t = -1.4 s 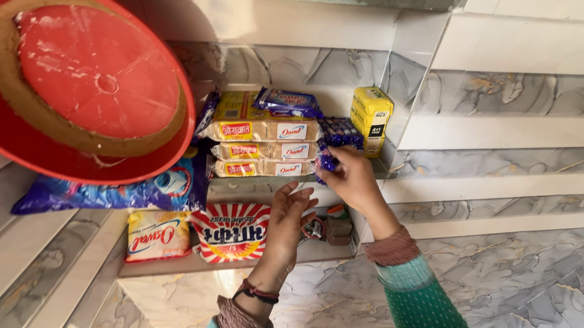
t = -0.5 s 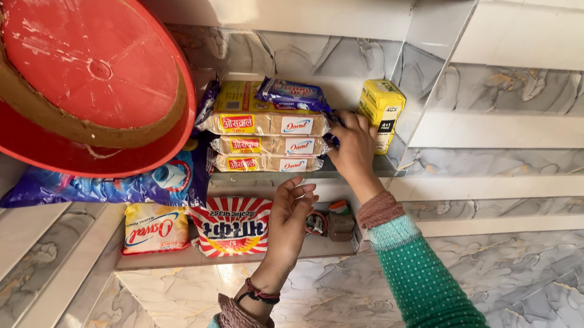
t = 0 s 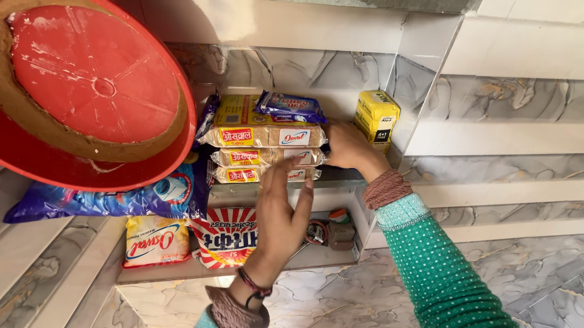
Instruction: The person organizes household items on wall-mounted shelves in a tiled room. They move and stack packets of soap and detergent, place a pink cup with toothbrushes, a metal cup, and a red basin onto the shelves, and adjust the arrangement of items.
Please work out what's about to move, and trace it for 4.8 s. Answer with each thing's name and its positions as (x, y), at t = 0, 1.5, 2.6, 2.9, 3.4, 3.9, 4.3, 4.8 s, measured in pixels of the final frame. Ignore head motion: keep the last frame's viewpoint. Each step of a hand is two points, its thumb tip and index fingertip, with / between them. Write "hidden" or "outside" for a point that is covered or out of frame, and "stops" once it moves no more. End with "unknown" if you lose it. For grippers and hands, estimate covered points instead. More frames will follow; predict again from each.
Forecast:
blue detergent bar packet: (290, 106) (283, 107) (342, 118) (346, 118) (329, 114) (322, 118) stops
blue detergent bar packet: (208, 116) (208, 116) (208, 116) (208, 116) (208, 116) (219, 118) (224, 110) (240, 90)
left hand: (306, 182)/(295, 159) (306, 160)/(289, 122) (302, 157)/(285, 123) (303, 157)/(286, 123) (303, 157)/(286, 122) (313, 163)/(299, 137) (314, 166)/(299, 135) (310, 167)/(298, 135)
right hand: (317, 158)/(319, 135) (306, 106)/(308, 101) (350, 131)/(360, 106) (360, 148)/(363, 102) (333, 107)/(340, 88) (225, 102)/(237, 93) (222, 97)/(232, 96) (263, 64)/(263, 71)

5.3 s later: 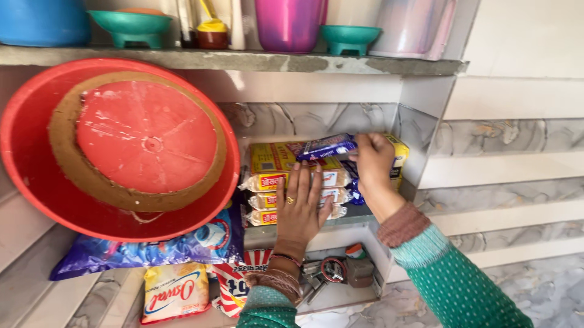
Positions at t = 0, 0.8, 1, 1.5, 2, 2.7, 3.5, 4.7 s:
blue detergent bar packet: (327, 147) (362, 143) (370, 157) (361, 162) stops
left hand: (330, 197)/(317, 167) (326, 196)/(312, 165) (326, 196)/(312, 166) (326, 196)/(312, 166) (325, 194)/(311, 165) (325, 196)/(310, 163) (321, 199)/(308, 163) (323, 242)/(309, 204)
right hand: (358, 136)/(353, 140) (369, 146)/(377, 146) (367, 161)/(382, 163) (361, 169)/(373, 151) (362, 168)/(374, 149) (353, 193)/(364, 169) (347, 211)/(353, 183) (346, 201)/(350, 188)

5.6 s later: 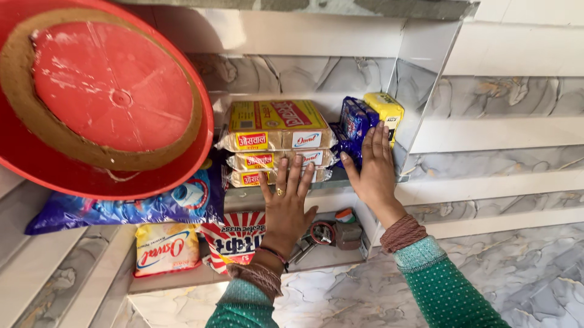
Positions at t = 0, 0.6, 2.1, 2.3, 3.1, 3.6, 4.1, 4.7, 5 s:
yellow Oswal soap pack: (277, 126) (277, 126) (306, 130) (305, 126) (282, 125) (280, 126) (282, 127) stops
yellow Oswal soap pack: (277, 178) (277, 178) (277, 178) (277, 178) (284, 177) stops
left hand: (316, 209)/(310, 163) (315, 210)/(311, 163) (329, 190)/(290, 147) (313, 172)/(266, 140) (292, 169)/(235, 149) (291, 168)/(231, 151) (288, 165)/(235, 152) (284, 168)/(231, 149) (295, 217)/(255, 185)
right hand: (344, 154)/(373, 127) (324, 175)/(331, 165) (363, 127)/(358, 124) (353, 137)/(357, 127) (312, 159)/(325, 139) (305, 169)/(321, 143) (304, 172)/(325, 145) (309, 173)/(330, 144) (294, 202)/(324, 168)

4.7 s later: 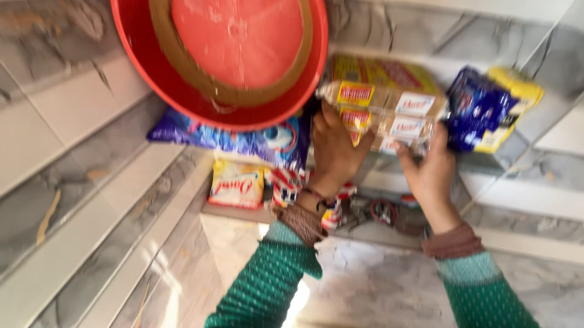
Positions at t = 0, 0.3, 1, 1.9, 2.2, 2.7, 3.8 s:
left hand: (374, 133)/(323, 100) (370, 187)/(339, 143) (302, 219)/(299, 186) (326, 244)/(333, 206) (335, 276)/(339, 223) outside outside/(281, 295)
right hand: (397, 146)/(433, 119) (373, 171)/(421, 143) (319, 222)/(325, 189) (346, 233)/(363, 195) (377, 267)/(401, 218) outside/(470, 325) outside/(514, 313)

